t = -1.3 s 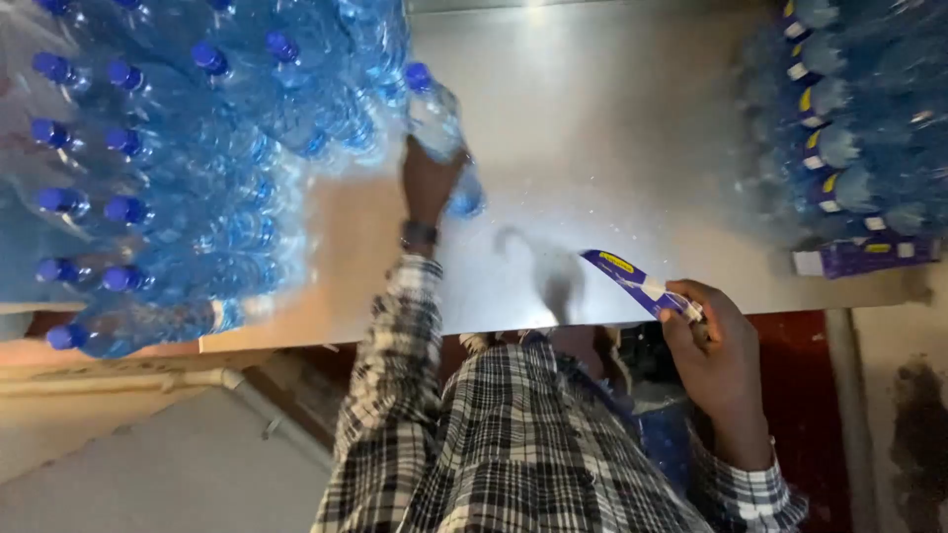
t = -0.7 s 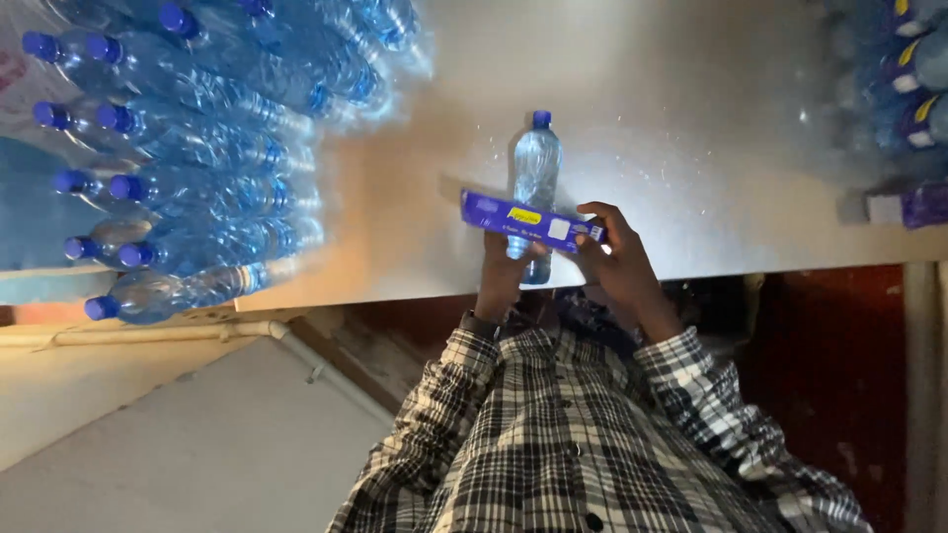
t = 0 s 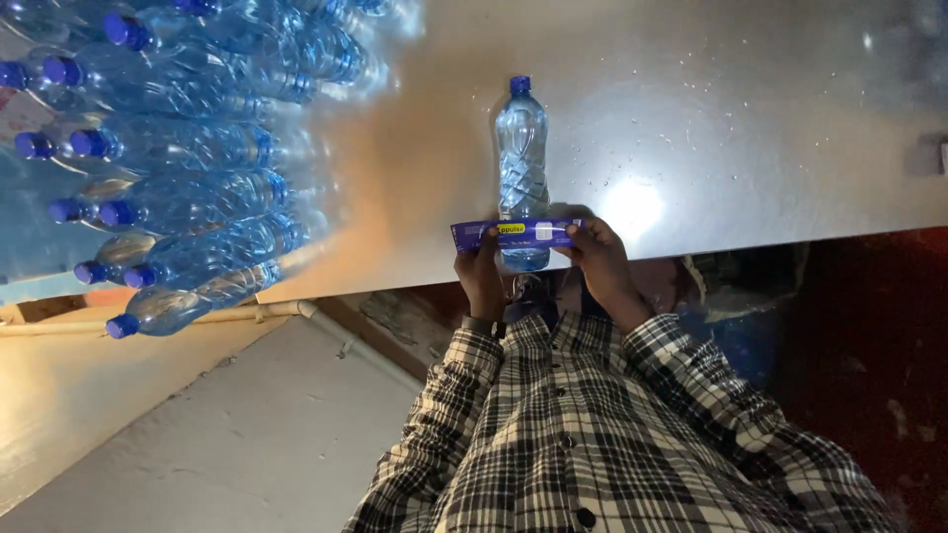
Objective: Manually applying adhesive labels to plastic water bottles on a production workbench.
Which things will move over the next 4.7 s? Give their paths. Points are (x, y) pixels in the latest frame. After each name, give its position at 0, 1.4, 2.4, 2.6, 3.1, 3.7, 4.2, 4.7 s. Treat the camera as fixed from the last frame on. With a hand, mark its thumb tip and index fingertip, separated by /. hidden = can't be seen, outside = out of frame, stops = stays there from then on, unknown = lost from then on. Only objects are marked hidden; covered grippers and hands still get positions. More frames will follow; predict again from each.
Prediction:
clear blue-capped water bottle: (521, 175) (497, 187) (586, 218) (684, 208) (789, 148) outside outside outside
purple adhesive label: (517, 232) (486, 236) (568, 296) (613, 298) (735, 192) outside outside outside
left hand: (499, 224)/(496, 231) (488, 227)/(483, 231) (527, 233)/(522, 216) (536, 252)/(522, 219) (659, 244)/(614, 172) (521, 303)/(496, 282) (547, 273)/(539, 253) (563, 247)/(552, 220)
right hand: (566, 214)/(567, 219) (520, 193)/(520, 190) (630, 176)/(548, 160) (697, 191)/(629, 134) (679, 151)/(751, 107) outside outside (933, 164)/(938, 168)

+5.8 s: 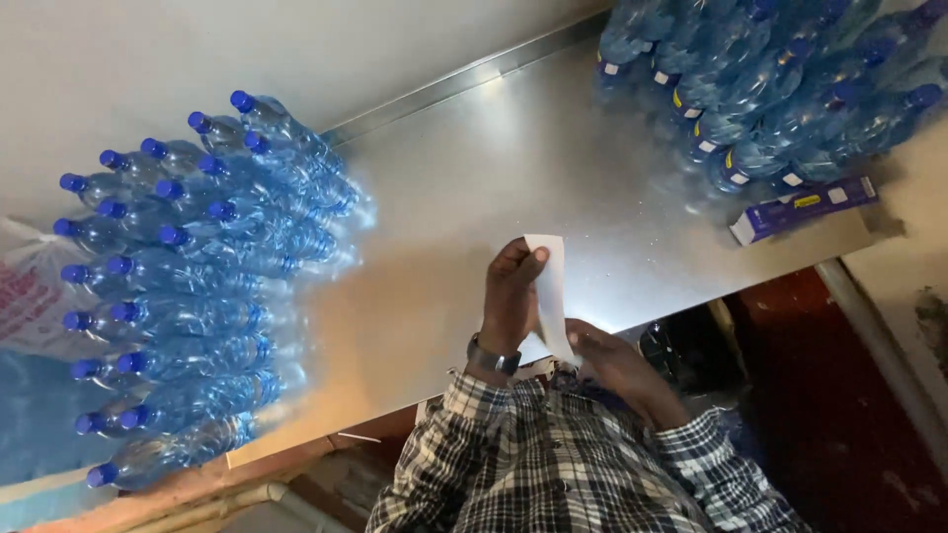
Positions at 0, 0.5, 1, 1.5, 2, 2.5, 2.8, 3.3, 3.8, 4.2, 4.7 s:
purple adhesive label: (550, 296) (539, 315) (511, 305) (511, 318) (473, 346) (550, 278) (659, 255) (487, 319) (417, 325) (245, 343) (376, 275)
left hand: (540, 252)/(544, 248) (526, 286)/(529, 290) (500, 285)/(503, 289) (494, 289)/(499, 287) (448, 298)/(445, 310) (472, 310)/(471, 323) (504, 391)/(494, 397) (517, 327)/(529, 305) (371, 330)/(377, 314) (256, 389)/(250, 379) (444, 314)/(414, 305)
right hand: (565, 327)/(552, 309) (552, 285)/(552, 284) (527, 301)/(526, 296) (520, 311)/(518, 311) (560, 278)/(553, 278) (606, 263)/(611, 263) (688, 272)/(695, 257) (537, 317)/(530, 301) (550, 297)/(538, 306) (573, 411)/(564, 395) (445, 290)/(451, 280)

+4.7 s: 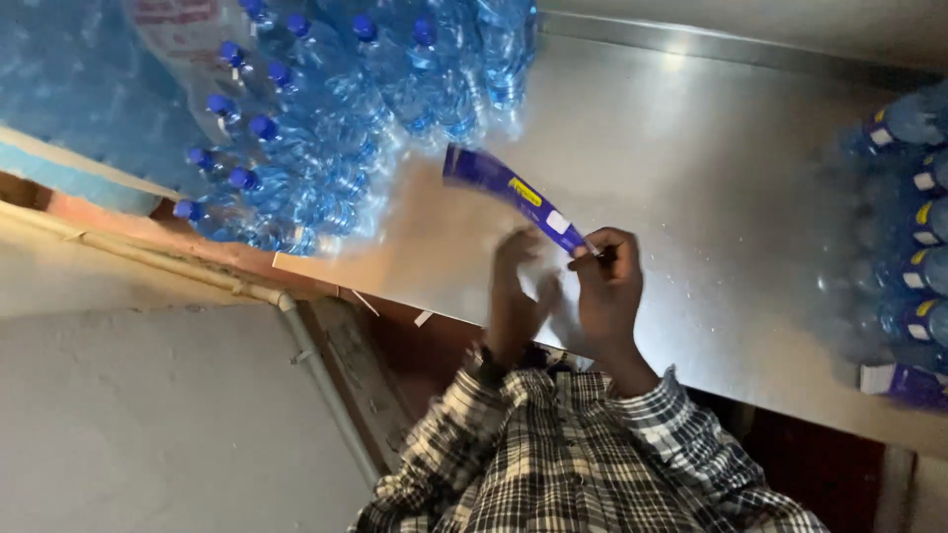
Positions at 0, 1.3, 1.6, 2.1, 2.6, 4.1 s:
clear blue-capped water bottle: (444, 89) (444, 89) (444, 89) (444, 89) (444, 89) (543, 240)
purple adhesive label: (521, 192) (510, 305) (512, 313) (515, 310) (513, 308) (523, 303)
left hand: (557, 269)/(537, 244) (498, 286)/(499, 284) (502, 296)/(500, 300) (508, 289)/(503, 294) (507, 288)/(502, 293) (501, 267)/(501, 268)
right hand: (578, 250)/(588, 244) (566, 306)/(560, 318) (570, 312)/(564, 326) (571, 307)/(566, 323) (568, 297)/(560, 316) (582, 232)/(532, 209)

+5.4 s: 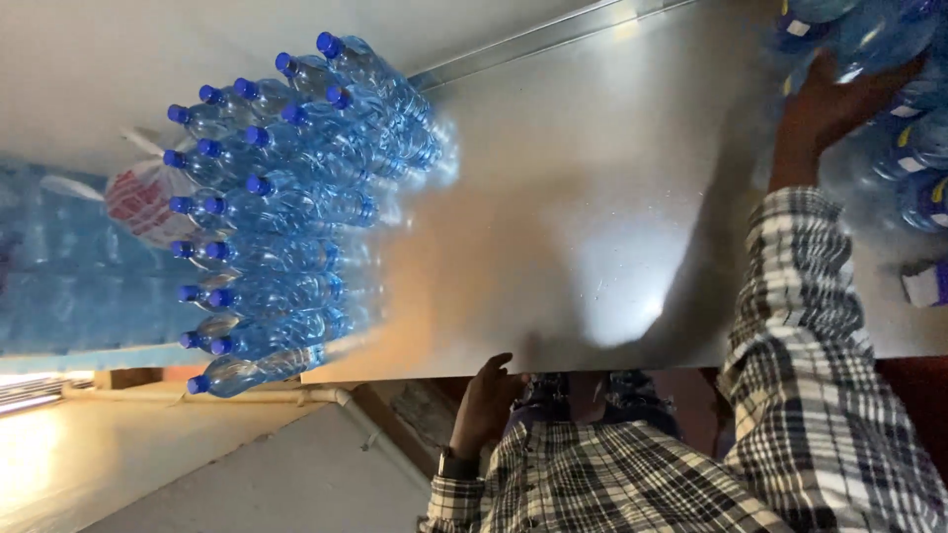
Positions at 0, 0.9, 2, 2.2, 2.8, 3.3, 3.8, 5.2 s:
clear blue-capped water bottle: (871, 41) (835, 48) stops
purple adhesive label: hidden outside outside outside outside (620, 318) (578, 317) (507, 322)
left hand: (522, 386)/(524, 380) (566, 348)/(560, 320) (560, 355)/(551, 324) (557, 357)/(548, 326) (560, 348)/(555, 317) (613, 272)/(622, 261) (556, 330)/(557, 299) (571, 365)/(588, 346)
right hand: (830, 44)/(929, 50) (907, 313)/outside (913, 293)/outside (916, 292)/outside outside (628, 347)/(608, 324) (576, 329)/(578, 327) (593, 353)/(585, 336)

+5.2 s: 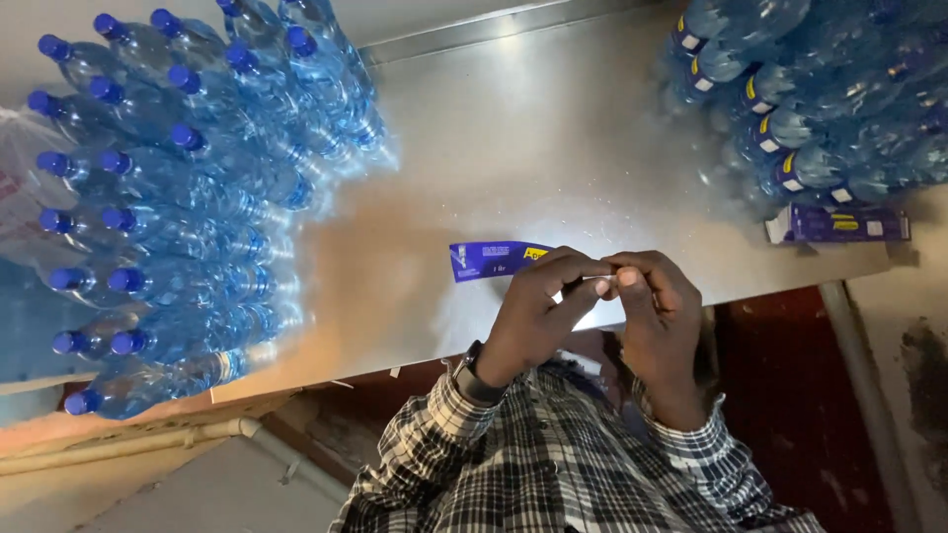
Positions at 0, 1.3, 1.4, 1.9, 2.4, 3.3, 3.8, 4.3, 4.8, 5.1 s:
clear blue-capped water bottle: (249, 170) (249, 170) (249, 170) (249, 170) (247, 163) (492, 265) (489, 264) (489, 264) (481, 265) (469, 272)
purple adhesive label: (526, 259) (502, 245) (425, 259) (445, 227) (530, 259) (495, 262) (488, 313) (486, 311) (472, 315) (458, 322)
left hand: (604, 281)/(617, 262) (437, 250)/(449, 246) (360, 247)/(372, 232) (459, 270)/(451, 260) (302, 161)/(229, 174) (507, 288)/(472, 255) (467, 300)/(462, 297) (468, 293)/(462, 298) (456, 294)/(452, 300) (444, 309)/(445, 314)
right hand: (626, 265)/(604, 260) (583, 286)/(581, 278) (569, 329)/(564, 326) (474, 277)/(488, 262) (564, 265)/(566, 262) (531, 262)/(540, 259) (526, 296)/(533, 292) (526, 297)/(535, 294) (504, 299)/(517, 294) (498, 297)/(491, 294)

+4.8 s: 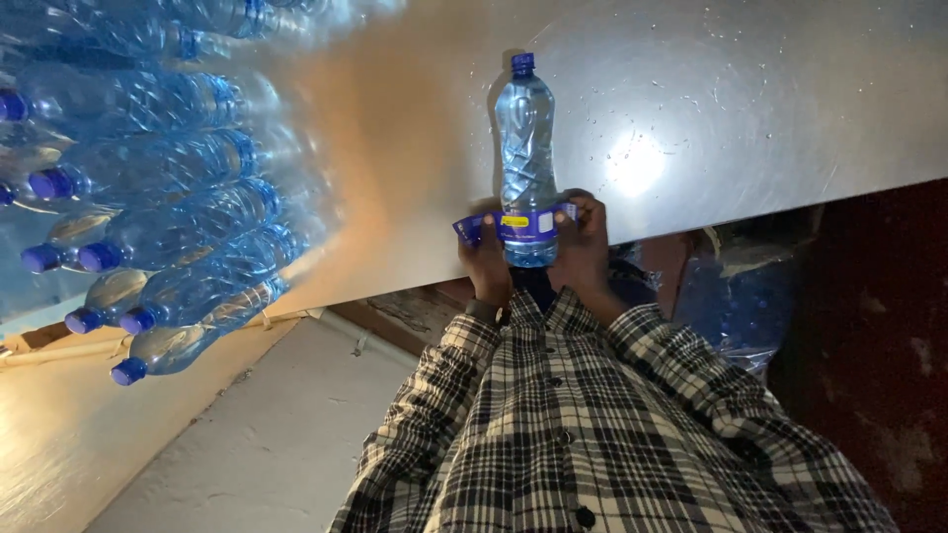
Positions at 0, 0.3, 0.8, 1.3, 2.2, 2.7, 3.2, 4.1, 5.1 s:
clear blue-capped water bottle: (526, 163) (511, 167) (504, 178) (527, 177) (833, 282) outside outside outside outside
purple adhesive label: (517, 227) (501, 228) (490, 233) (492, 248) (689, 346) outside outside outside outside
purple adhesive label: hidden hidden hidden hidden outside outside outside outside (675, 381)
left hand: (495, 205)/(492, 212) (483, 213)/(485, 218) (478, 225)/(473, 224) (487, 216)/(477, 212) (727, 342)/(670, 199) (549, 297)/(538, 261) (555, 268)/(585, 241) (592, 211)/(557, 168) (680, 264)/(647, 231)
right hand: (557, 207)/(574, 196) (549, 202)/(540, 194) (528, 228)/(509, 195) (540, 144)/(525, 133) (764, 244)/(723, 137) outside outside outside (663, 254)/(651, 248)

